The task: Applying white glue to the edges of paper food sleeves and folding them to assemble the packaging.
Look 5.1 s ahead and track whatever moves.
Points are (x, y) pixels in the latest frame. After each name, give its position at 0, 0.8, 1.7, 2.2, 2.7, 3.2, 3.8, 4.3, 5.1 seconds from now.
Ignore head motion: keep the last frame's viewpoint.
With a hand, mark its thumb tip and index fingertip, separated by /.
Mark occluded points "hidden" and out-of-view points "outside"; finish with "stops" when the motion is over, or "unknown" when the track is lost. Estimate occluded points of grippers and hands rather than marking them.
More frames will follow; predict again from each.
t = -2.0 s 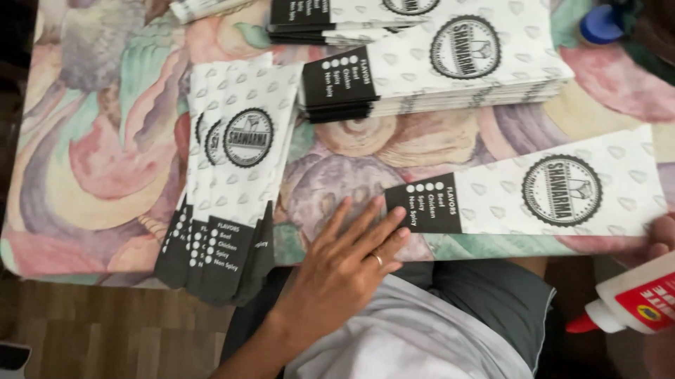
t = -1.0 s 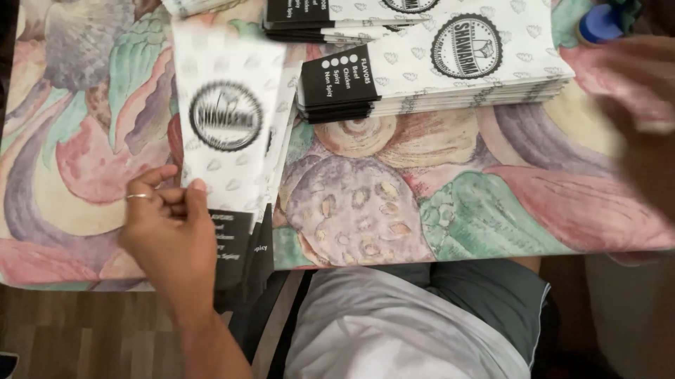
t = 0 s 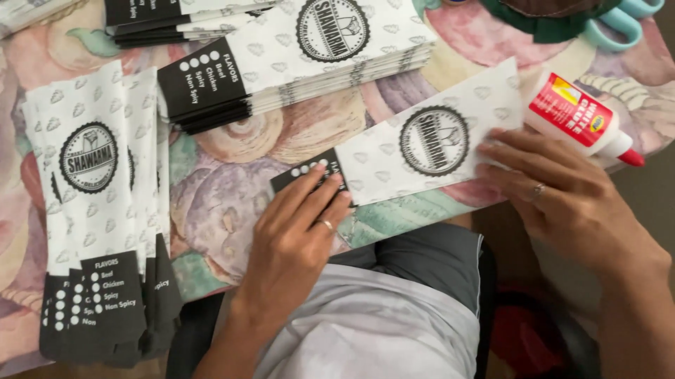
printed shawarma paper sleeve: (403, 154) (399, 156) (389, 152) (390, 151) (390, 155) (387, 160) (382, 161) (391, 157) (394, 158)
left hand: (346, 207)/(349, 195) (325, 207)/(331, 202) (311, 205)/(322, 198) (318, 211)/(346, 193) (325, 209)/(341, 196) (391, 153)/(379, 125) (261, 202)/(284, 143) (334, 195)/(321, 155) (347, 209)/(343, 196)
right hand: (500, 185)/(481, 175) (498, 181)/(493, 182) (489, 182)/(494, 179) (488, 179)/(488, 177) (444, 189)/(427, 126) (447, 192)/(428, 113) (448, 191)/(429, 108) (456, 169)/(494, 80) unknown

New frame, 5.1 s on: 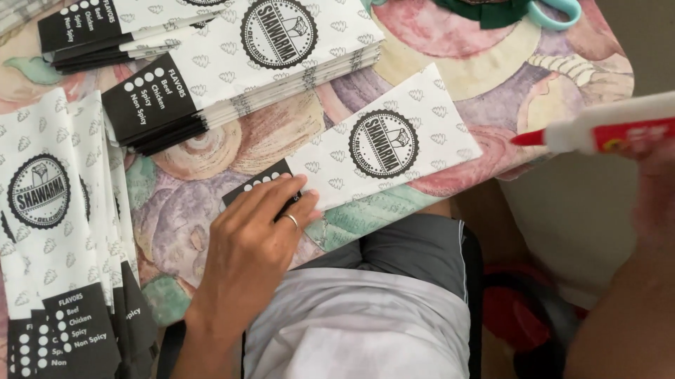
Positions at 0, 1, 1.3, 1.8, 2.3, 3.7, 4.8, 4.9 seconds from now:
white glue bottle: hidden (421, 181) (321, 210) (556, 84) (526, 73) stops
printed shawarma paper sleeve: (353, 158) (353, 157) (355, 157) (355, 159) (356, 159) (345, 208) (51, 231) (51, 231)
printed shawarma paper sleeve: (243, 53) (243, 53) (243, 53) (243, 53) (243, 53) (243, 53) (368, 156) (370, 156)
left hand: (316, 213)/(311, 201) (287, 172)/(280, 177) (284, 166)/(282, 177) (313, 214)/(317, 198) (320, 213)/(321, 207) (325, 242)/(324, 215) (295, 215)/(305, 198) (305, 212)/(313, 198)

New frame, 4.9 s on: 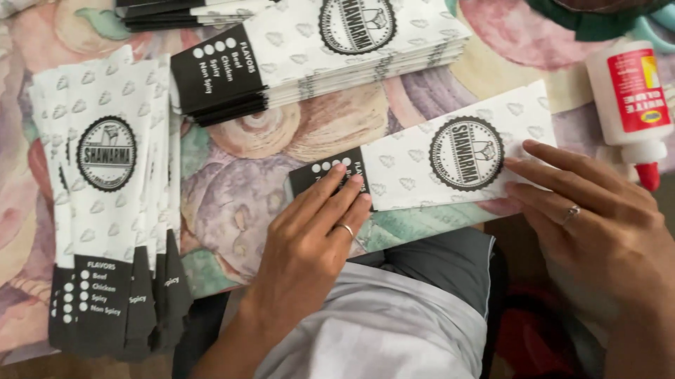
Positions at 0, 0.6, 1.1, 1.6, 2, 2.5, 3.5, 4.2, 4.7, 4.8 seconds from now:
left hand: (358, 214)/(367, 200) (358, 210)/(367, 204) (368, 217)/(391, 201) (351, 205)/(350, 184) (407, 183)/(370, 146) (341, 208)/(334, 180) (378, 208)/(355, 150) (384, 208)/(367, 149) (392, 214)/(395, 183) (395, 211)/(396, 184)
right hand: (513, 185)/(503, 185) (512, 194)/(512, 190) (490, 199)/(504, 172) (495, 204)/(492, 108) (495, 204)/(491, 110) (498, 201)/(492, 108) (501, 207)/(510, 93) (476, 187)/(540, 86) outside (628, 115)/outside

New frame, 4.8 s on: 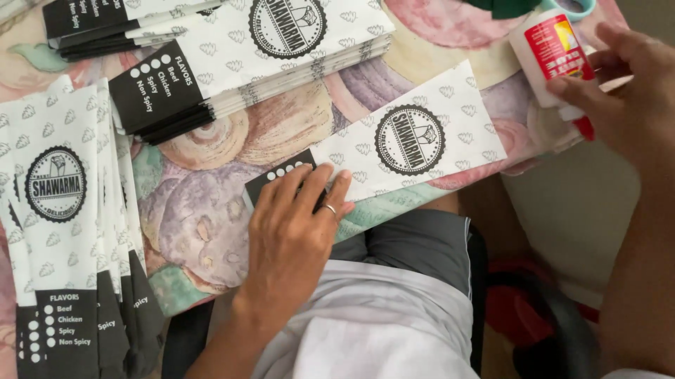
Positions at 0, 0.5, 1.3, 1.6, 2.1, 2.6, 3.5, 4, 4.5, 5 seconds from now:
white glue bottle: (556, 61) (625, 140) (593, 141) (514, 165) (350, 198) (431, 225) (509, 209) (525, 129) (536, 66) (526, 66)
printed shawarma paper sleeve: (376, 154) (376, 155) (377, 150) (376, 154) (374, 146) (374, 156) (375, 157) (372, 172) (74, 205) (56, 218)
printed shawarma paper sleeve: (251, 43) (251, 43) (251, 43) (251, 43) (251, 43) (251, 43) (251, 43) (251, 43) (251, 43) (297, 72)
left hand: (351, 200)/(346, 174) (329, 172)/(322, 176) (321, 162)/(314, 164) (321, 158)/(312, 165) (314, 156)/(306, 161) (331, 203)/(333, 201) (280, 248)/(289, 214) (361, 230)/(356, 200) (37, 258)/outside (71, 242)/(48, 233)
right hand: (555, 83)/(606, 29) (645, 145)/(651, 157) (608, 166)/(611, 157) (510, 175)/(555, 163) (337, 215)/(366, 214) (432, 236)/(421, 191) (513, 211)/(503, 180) unknown

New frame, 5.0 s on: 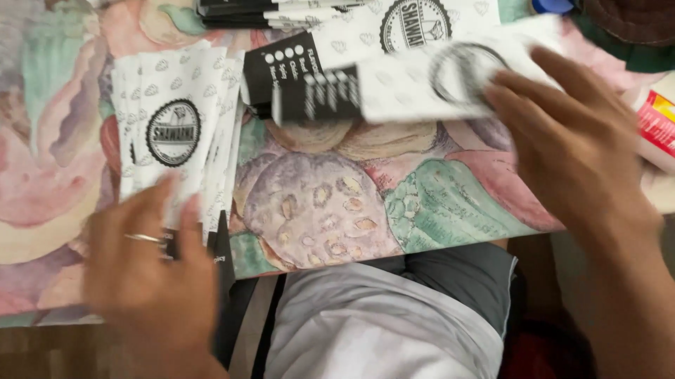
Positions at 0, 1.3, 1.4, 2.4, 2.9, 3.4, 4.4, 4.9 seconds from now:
white glue bottle: (656, 124) (656, 124) (656, 124) (656, 124) (656, 124) (656, 124) (656, 124) (670, 137)
printed shawarma paper sleeve: (427, 84) (463, 172) (463, 172) (467, 175) (461, 175) (466, 174) stops
left hand: (193, 193)/(178, 179) (398, 209)/(404, 203) (395, 212)/(406, 202) (451, 173)/(446, 159) (398, 195)/(366, 161) (407, 196)/(417, 148) (397, 203)/(427, 179) (428, 210)/(431, 187)
right hand: (493, 102)/(484, 96) (559, 210)/(561, 211) (558, 209)/(562, 212) (518, 213)/(511, 140) (514, 213)/(510, 136) (517, 212)/(512, 136) (529, 178)/(541, 112) (662, 163)/outside

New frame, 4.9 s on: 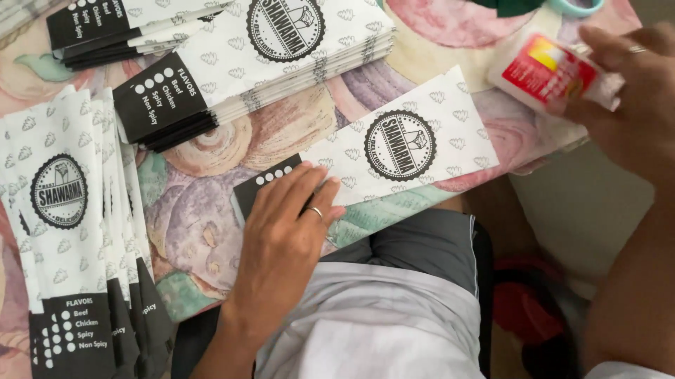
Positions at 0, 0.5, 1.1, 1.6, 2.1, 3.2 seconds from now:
white glue bottle: (554, 74) (620, 151) (597, 146) (558, 153) (322, 217) (460, 230)
left hand: (342, 205)/(337, 182) (328, 196)/(323, 184) (313, 171)/(303, 171) (305, 162)/(290, 177) (299, 151)/(291, 175) (327, 232)/(332, 203)
right hand: (558, 99)/(587, 31) (633, 179)/(624, 133) (586, 154)/(612, 165) (559, 170)/(568, 162) (314, 234)/(335, 212) (466, 232)/(456, 197)

